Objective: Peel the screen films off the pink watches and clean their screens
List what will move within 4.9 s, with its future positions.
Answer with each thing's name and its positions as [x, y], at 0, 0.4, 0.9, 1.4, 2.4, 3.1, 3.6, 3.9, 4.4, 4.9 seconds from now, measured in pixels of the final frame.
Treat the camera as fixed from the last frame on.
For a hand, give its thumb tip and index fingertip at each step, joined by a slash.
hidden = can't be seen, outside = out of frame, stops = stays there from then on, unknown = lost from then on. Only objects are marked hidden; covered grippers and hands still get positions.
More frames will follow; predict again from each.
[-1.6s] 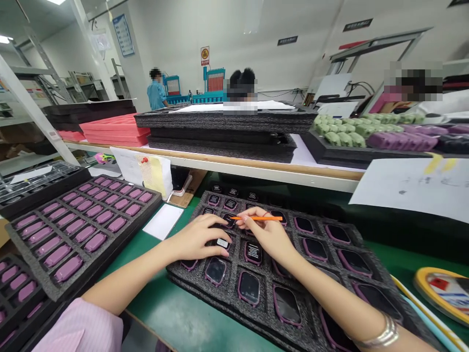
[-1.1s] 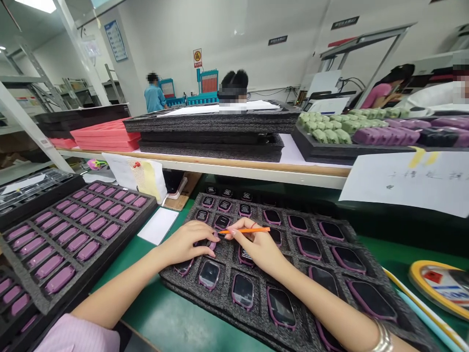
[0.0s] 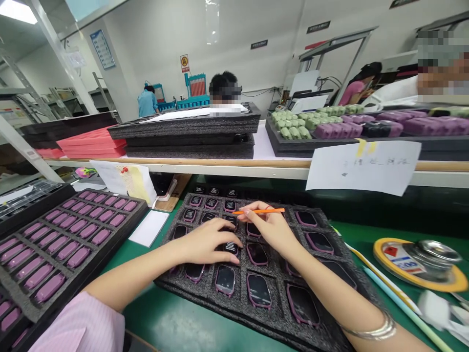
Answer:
orange stick: [260, 211] [259, 219] [257, 223] [253, 226] [265, 201] [251, 206] [250, 206] [247, 203] [228, 199] [223, 200]
left hand: [237, 261]/[239, 246] [238, 263]/[240, 247] [230, 260]/[231, 246] [230, 259]/[226, 234] [235, 233]/[235, 224] [230, 232]/[226, 217] [224, 226]/[221, 218] [213, 229]/[214, 221] [210, 225]/[209, 217] [210, 226]/[206, 212]
right hand: [241, 207]/[241, 213] [246, 215]/[244, 223] [242, 220]/[243, 228] [236, 226]/[240, 232] [244, 199]/[244, 202] [233, 204]/[238, 211] [232, 204]/[238, 212] [230, 199]/[233, 206] [211, 195]/[216, 204] [206, 200]/[213, 207]

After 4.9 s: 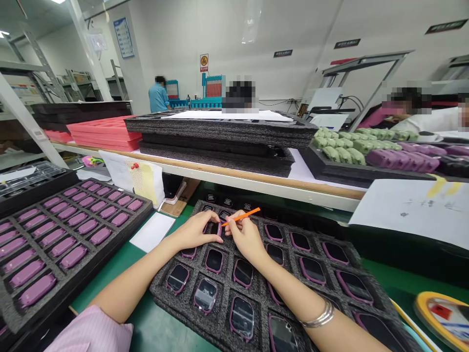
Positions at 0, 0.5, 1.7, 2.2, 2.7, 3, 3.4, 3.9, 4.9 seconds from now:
orange stick: [243, 216] [240, 220] [219, 211] [218, 212] [241, 201] [236, 204] [229, 208] [227, 209] [249, 216]
left hand: [223, 242]/[219, 225] [223, 243]/[221, 224] [200, 235]/[199, 222] [200, 235]/[198, 218] [214, 212]/[210, 206] [213, 210]/[208, 203] [211, 208]/[208, 203] [211, 208]/[209, 203] [229, 213]/[226, 207]
right hand: [224, 214]/[229, 222] [223, 218]/[227, 225] [202, 208]/[202, 210] [200, 212]/[202, 218] [226, 195]/[225, 196] [223, 198]/[222, 198] [217, 203]/[216, 204] [215, 204]/[214, 205] [236, 209]/[238, 214]

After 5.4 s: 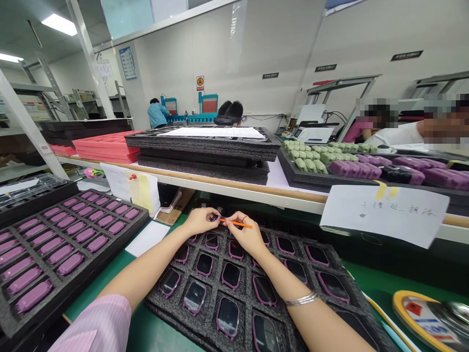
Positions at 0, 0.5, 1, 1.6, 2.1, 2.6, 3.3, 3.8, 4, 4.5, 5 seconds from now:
orange stick: [236, 223] [255, 215] [261, 212] [256, 213] [270, 214] [245, 208] [246, 209] [247, 210] [241, 208] [228, 203] [228, 205]
left hand: [220, 221]/[218, 217] [228, 221]/[226, 214] [240, 234]/[241, 226] [241, 232]/[238, 217] [244, 214]/[243, 210] [242, 216]/[241, 210] [240, 213]/[239, 205] [228, 209]/[227, 203] [221, 214]/[221, 208] [222, 215]/[223, 210] [222, 211]/[221, 206]
right hand: [224, 219]/[227, 223] [240, 207]/[240, 206] [243, 206]/[242, 207] [239, 211]/[240, 211] [251, 206]/[250, 206] [247, 196]/[246, 196] unknown

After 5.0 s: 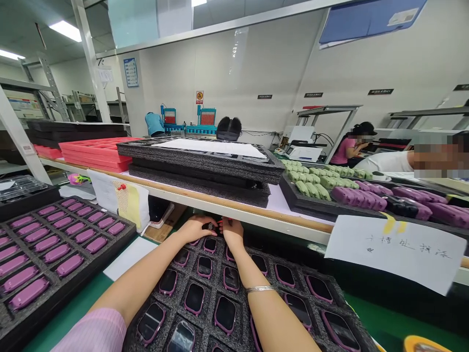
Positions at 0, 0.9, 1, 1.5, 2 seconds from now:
left hand: [216, 230]/[216, 224] [209, 222]/[206, 217] [205, 220]/[201, 215] [204, 221]/[201, 217] [204, 223]/[202, 219]
right hand: [219, 215]/[220, 215] [219, 213]/[221, 212] [219, 213]/[220, 213] [210, 213]/[210, 212] [206, 217]/[206, 216]

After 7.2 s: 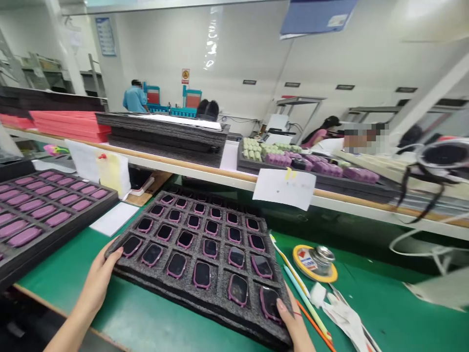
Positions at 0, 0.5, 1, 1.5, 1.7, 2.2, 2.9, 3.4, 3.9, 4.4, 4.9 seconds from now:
black foam tray of watches: [199, 249] [187, 237] [195, 231] stops
bunch of four pink watches: [220, 283] [220, 283] [220, 283] [220, 283] [211, 251] [213, 250] [203, 272] [201, 288] [205, 294] [199, 295] [203, 292]
left hand: [122, 245]/[123, 238] [123, 234]/[116, 240] [121, 223]/[121, 224] [171, 234]/[172, 233] [180, 237]/[177, 234] [207, 246]/[199, 240] [201, 257]/[203, 275] [193, 255]/[212, 282] [195, 260]/[212, 283] [202, 272]/[195, 298] [206, 330]/[212, 281]
right hand: [279, 296]/[281, 280] [262, 275]/[262, 252] [259, 264]/[259, 242] [252, 266]/[241, 252] [247, 262]/[240, 252] [223, 257]/[221, 245] [204, 274]/[206, 250] [184, 292]/[197, 248] [188, 296]/[207, 248] [184, 299]/[202, 251] [183, 301]/[198, 255]

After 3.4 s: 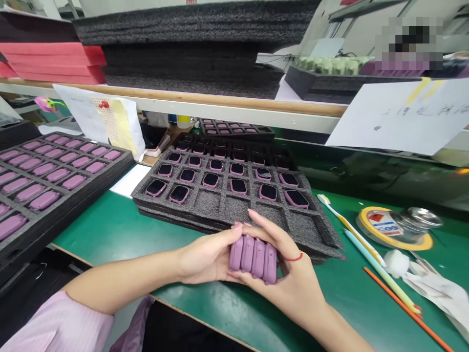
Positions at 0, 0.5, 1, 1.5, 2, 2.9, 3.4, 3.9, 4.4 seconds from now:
bunch of four pink watches: [253, 258] [263, 257] [274, 260] [270, 259] [264, 261] [244, 263] [256, 271] [260, 264] [265, 264]
left hand: [247, 221]/[273, 253] [249, 227]/[265, 251] [264, 243]/[248, 271] [276, 312]/[266, 249] [286, 328]/[272, 259] [272, 300]/[265, 251] [271, 288]/[277, 266] [279, 305]/[276, 256] [264, 261]/[260, 249]
right hand: [232, 263]/[248, 211] [237, 267]/[269, 211] [232, 269]/[263, 215] [232, 273]/[251, 220] [234, 274]/[250, 226] [293, 245]/[256, 218] [236, 279]/[247, 210] [237, 269]/[247, 231] [236, 267]/[278, 207]

